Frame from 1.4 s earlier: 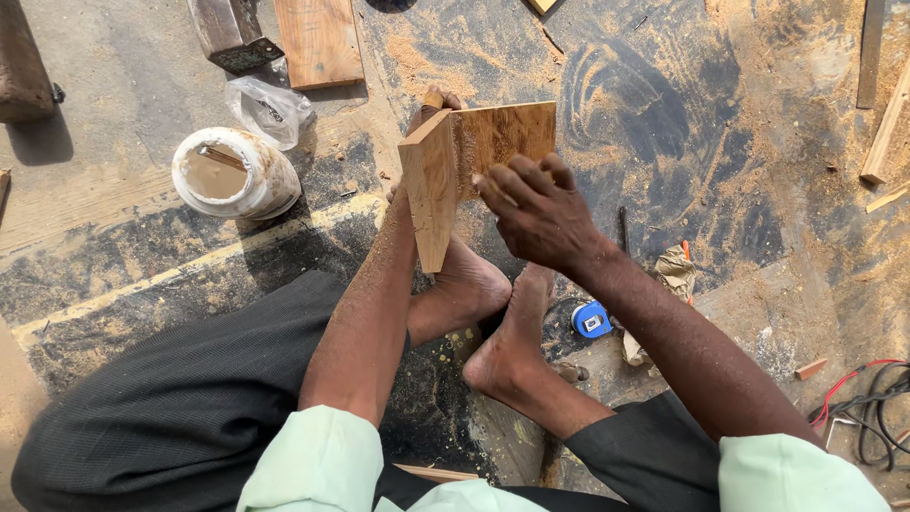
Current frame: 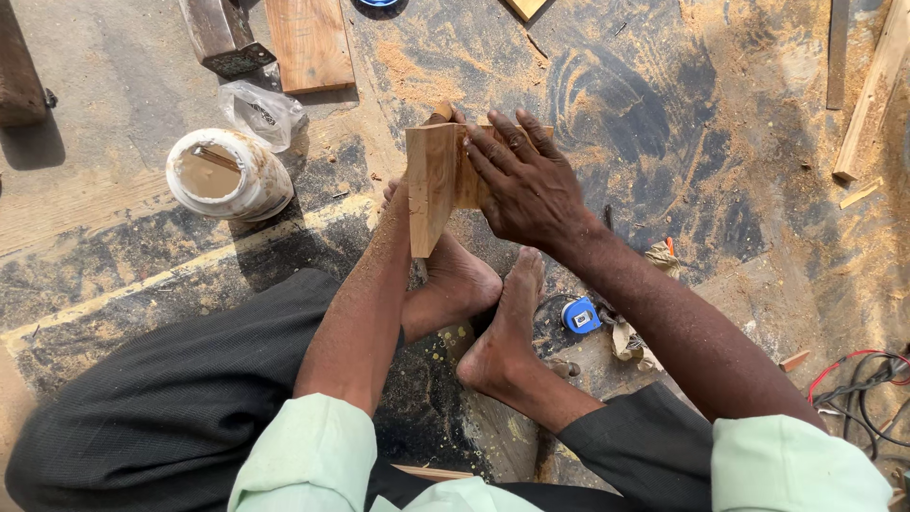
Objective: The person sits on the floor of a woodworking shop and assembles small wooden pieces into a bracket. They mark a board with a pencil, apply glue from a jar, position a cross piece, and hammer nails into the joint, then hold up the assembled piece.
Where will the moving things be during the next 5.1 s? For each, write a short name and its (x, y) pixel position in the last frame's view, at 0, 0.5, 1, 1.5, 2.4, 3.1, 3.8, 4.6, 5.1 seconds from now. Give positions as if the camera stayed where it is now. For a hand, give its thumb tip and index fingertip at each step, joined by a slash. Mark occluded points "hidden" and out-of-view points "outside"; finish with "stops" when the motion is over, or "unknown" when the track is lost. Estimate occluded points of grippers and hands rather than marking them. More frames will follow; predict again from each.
L-shaped wooden bracket: (458, 171) (452, 168) (467, 136) (504, 143) (503, 150) (671, 130) stops
long reddish wooden board: (309, 38) (309, 38) (309, 38) (309, 38) (309, 38) (309, 38) outside (498, 178) (515, 194)
small square wooden block: (526, 7) (526, 7) (526, 7) (526, 7) (526, 7) (526, 7) outside (669, 194) (521, 311)
left hand: (443, 97)/(466, 113) (442, 91)/(459, 103) (445, 115)/(466, 109) (449, 85)/(471, 88) (487, 91)/(481, 81) (379, 165)/(377, 151) (368, 117)/(324, 87) (525, 180)/(506, 188) (458, 180)/(435, 120)
right hand: (489, 196)/(478, 146) (500, 202)/(477, 158) (549, 210)/(559, 186) (530, 192)/(521, 194) (509, 203)/(532, 187) (710, 171)/(726, 163) (499, 25)/outside (677, 253)/(700, 201) (513, 357)/(545, 306)

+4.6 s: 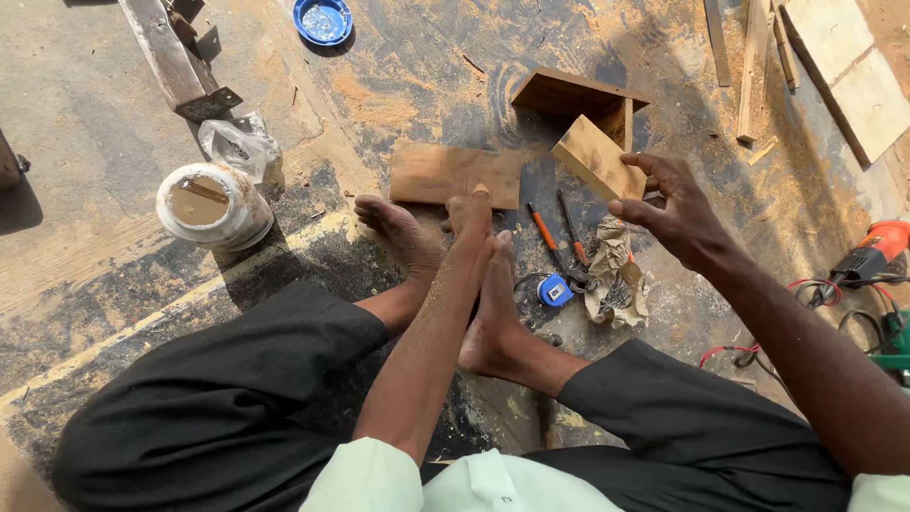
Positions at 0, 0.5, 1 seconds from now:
long reddish wooden board: (455, 175) (474, 188) (478, 182)
small square wooden block: (599, 161) (496, 294) (483, 300)
left hand: (479, 178)/(464, 190) (419, 186)/(389, 137) (371, 155)/(381, 168)
right hand: (616, 210)/(628, 167) (497, 340)/(518, 288) (542, 184)/(520, 182)

